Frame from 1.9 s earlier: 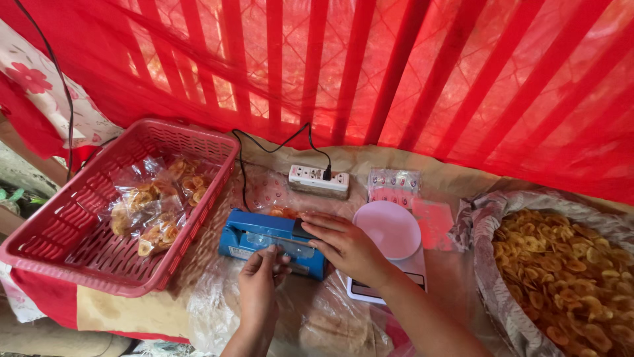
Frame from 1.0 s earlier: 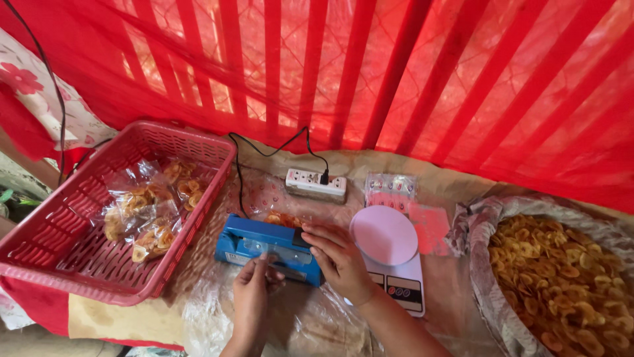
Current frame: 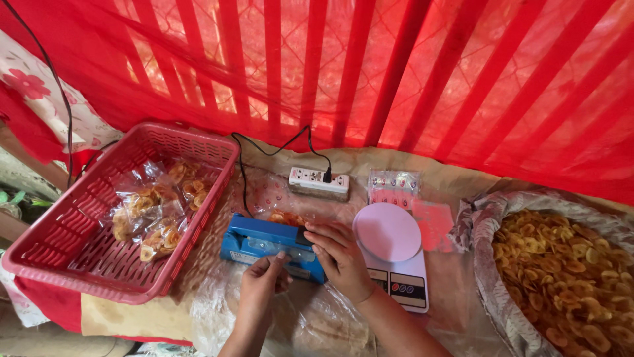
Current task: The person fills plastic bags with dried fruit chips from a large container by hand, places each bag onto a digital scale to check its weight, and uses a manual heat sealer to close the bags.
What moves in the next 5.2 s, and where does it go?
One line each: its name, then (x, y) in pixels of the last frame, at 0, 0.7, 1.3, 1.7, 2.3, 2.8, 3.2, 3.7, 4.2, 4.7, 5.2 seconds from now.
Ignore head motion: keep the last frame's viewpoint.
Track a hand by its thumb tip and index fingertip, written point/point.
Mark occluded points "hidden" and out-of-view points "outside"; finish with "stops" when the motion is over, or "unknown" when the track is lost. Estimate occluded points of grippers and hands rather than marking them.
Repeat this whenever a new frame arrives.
clear bag of fruit chips: (280, 219) (278, 216) (278, 240) (282, 222) (282, 239) (282, 239) (279, 238) (282, 238) (282, 239) (284, 239) (288, 237)
left hand: (279, 255)/(289, 263) (280, 249)/(288, 256) (286, 250)/(294, 259) (284, 253)/(293, 261) (282, 252)/(292, 258) (280, 250)/(288, 259) (262, 244)/(269, 259) (265, 250)/(253, 245) (270, 253)/(271, 245) (279, 253)/(282, 246) (280, 259)/(279, 252)
right hand: (314, 247)/(307, 234) (303, 238)/(296, 219) (299, 239)/(290, 220) (305, 254)/(298, 233) (296, 233)/(298, 194) (303, 261)/(291, 244) (302, 263)/(292, 250) (304, 265)/(295, 253) (307, 261)/(298, 253) (307, 265)/(298, 257) (310, 267)/(306, 259)

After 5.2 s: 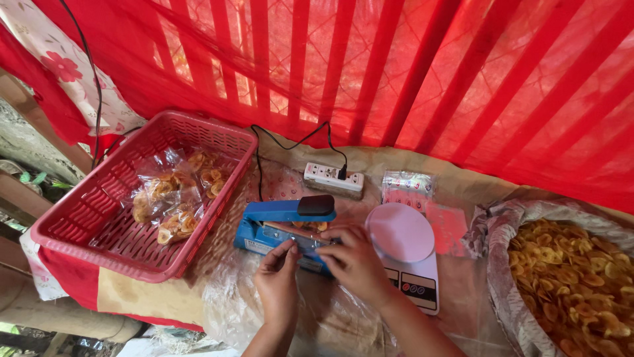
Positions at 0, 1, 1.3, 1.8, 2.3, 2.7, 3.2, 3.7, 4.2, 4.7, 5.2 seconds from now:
clear bag of fruit chips: (303, 228) (300, 215) (299, 215) (299, 215) (301, 215) (301, 215) (304, 216) (304, 216) (304, 214) (341, 246) (373, 312)
left hand: (293, 250)/(293, 243) (291, 243)/(290, 238) (291, 242)/(290, 239) (290, 243)/(286, 238) (286, 246)/(271, 239) (290, 243)/(299, 253) (300, 244)/(306, 253) (304, 244)/(306, 257) (305, 243)/(307, 256) (341, 252)/(350, 258) (354, 285)/(354, 258)
right hand: (325, 258)/(321, 251) (329, 242)/(322, 225) (328, 243)/(322, 224) (330, 246)/(324, 227) (330, 245)/(325, 229) (331, 243)/(327, 228) (331, 244)/(327, 228) (331, 245)/(327, 230) (332, 240)/(328, 224) (351, 278)/(362, 229) (375, 307)/(367, 284)

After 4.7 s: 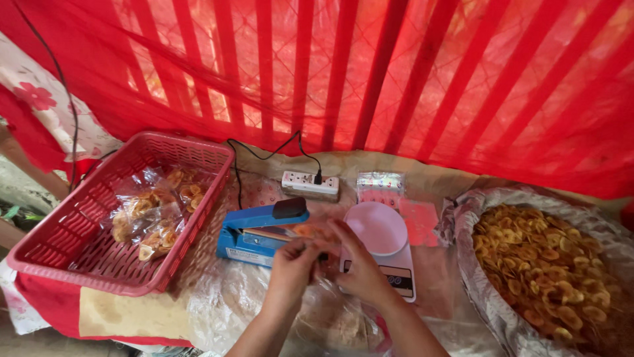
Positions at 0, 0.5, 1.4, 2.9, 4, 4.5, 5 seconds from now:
clear bag of fruit chips: (313, 238) (344, 294) (339, 298) (164, 212) stops
small clear plastic bag: hidden hidden hidden (408, 242) (397, 256) (398, 251) (401, 227)
left hand: (316, 245)/(324, 250) (328, 272)/(328, 249) (329, 279)/(341, 275) (385, 257)/(374, 223) (415, 271)/(395, 229) (383, 239)/(388, 231) (385, 226)/(396, 215)
right hand: (327, 269)/(333, 222) (350, 292)/(343, 274) (343, 288)/(331, 280) (427, 246)/(419, 242) (398, 249)/(402, 256) (419, 242)/(421, 236) (491, 227)/(496, 217)

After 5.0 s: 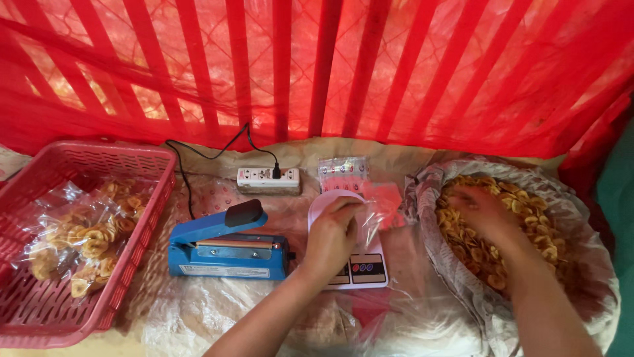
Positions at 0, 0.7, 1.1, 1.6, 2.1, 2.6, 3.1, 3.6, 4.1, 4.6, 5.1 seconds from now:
small clear plastic bag: (369, 220) (367, 208) (375, 204) (381, 206) (402, 203) (400, 202) (389, 206) (392, 203) (378, 195) (377, 199) (381, 200)
handful of dried fruit chips: hidden hidden (480, 227) (489, 221) (413, 184) (400, 186) hidden hidden hidden hidden hidden
handful of dried fruit chips: hidden hidden hidden hidden hidden hidden hidden hidden hidden (505, 247) (454, 188)
left hand: (352, 221)/(363, 208) (366, 198)/(368, 193) (368, 203)/(384, 189) (374, 207)/(388, 191) (394, 206)/(400, 189) (393, 203)/(392, 182) (390, 197)/(383, 176) (388, 205)/(388, 180) (373, 199)/(374, 173) (373, 203)/(375, 176) (376, 205)/(378, 178)
right hand: (454, 203)/(458, 192) (474, 234)/(478, 211) (477, 239)/(479, 215) (486, 213)/(487, 212) (422, 171)/(420, 167) (405, 177)/(410, 168) (393, 191)/(390, 183) (395, 189)/(397, 187) (483, 232)/(501, 239) (504, 254)/(511, 244) (455, 198)/(452, 194)

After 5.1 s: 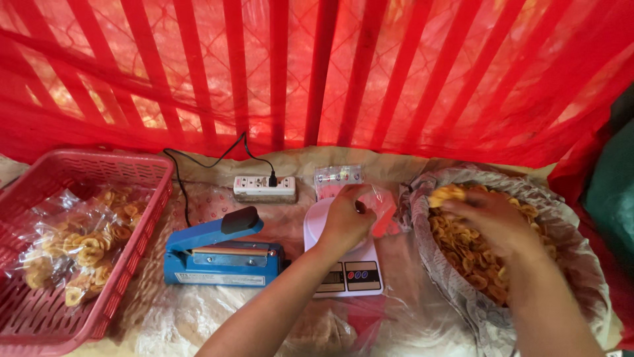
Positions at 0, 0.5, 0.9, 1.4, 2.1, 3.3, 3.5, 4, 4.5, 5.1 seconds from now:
small clear plastic bag: (374, 207) (371, 209) (371, 207) (353, 200) (356, 207) (348, 203) (348, 205) (349, 207) (355, 210) (356, 210)
handful of dried fruit chips: (446, 196) (375, 198) hidden hidden hidden hidden hidden hidden hidden hidden
handful of dried fruit chips: hidden hidden hidden hidden hidden hidden hidden hidden (470, 239) (361, 203)
left hand: (369, 212)/(371, 186) (365, 212)/(364, 188) (364, 212)/(364, 187) (353, 201)/(346, 173) (360, 208)/(351, 182) (349, 203)/(344, 176) (350, 204)/(343, 178) (351, 206)/(345, 183) (358, 210)/(352, 186) (360, 210)/(354, 188)
right hand: (446, 205)/(443, 202) (376, 208)/(377, 201) (383, 207)/(380, 189) (475, 272)/(489, 260) (479, 253)/(481, 239) (449, 251)/(451, 238) (464, 269)/(458, 252) (472, 272)/(464, 250) (474, 236)/(469, 227) (367, 199)/(363, 187)

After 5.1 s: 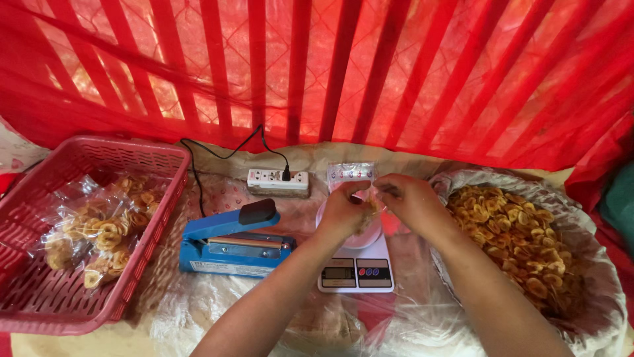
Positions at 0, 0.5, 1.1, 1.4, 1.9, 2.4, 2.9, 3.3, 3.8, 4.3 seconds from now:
small clear plastic bag: (369, 206) (375, 210) (359, 214) (366, 205) (363, 222) (362, 221) (362, 221) (365, 221) (370, 221) (363, 215)
pinch of dried fruit chips: hidden hidden hidden hidden hidden hidden hidden (476, 257) (406, 213) (367, 215)
left hand: (373, 207)/(368, 185) (361, 211)/(372, 208) (356, 196)/(357, 193) (358, 201)/(357, 193) (349, 240)/(356, 234) (346, 243)/(364, 232) (359, 233)/(359, 219) (359, 221)/(371, 210) (365, 214)/(376, 202) (356, 208)/(368, 196)
right hand: (381, 196)/(377, 184) (388, 191)/(386, 184) (389, 232)/(387, 225) (379, 221)/(378, 214) (392, 252)/(387, 243) (460, 234)/(453, 215) (466, 260)/(467, 242) (477, 261)/(473, 252) (416, 219)/(412, 207) (376, 219)/(367, 213)

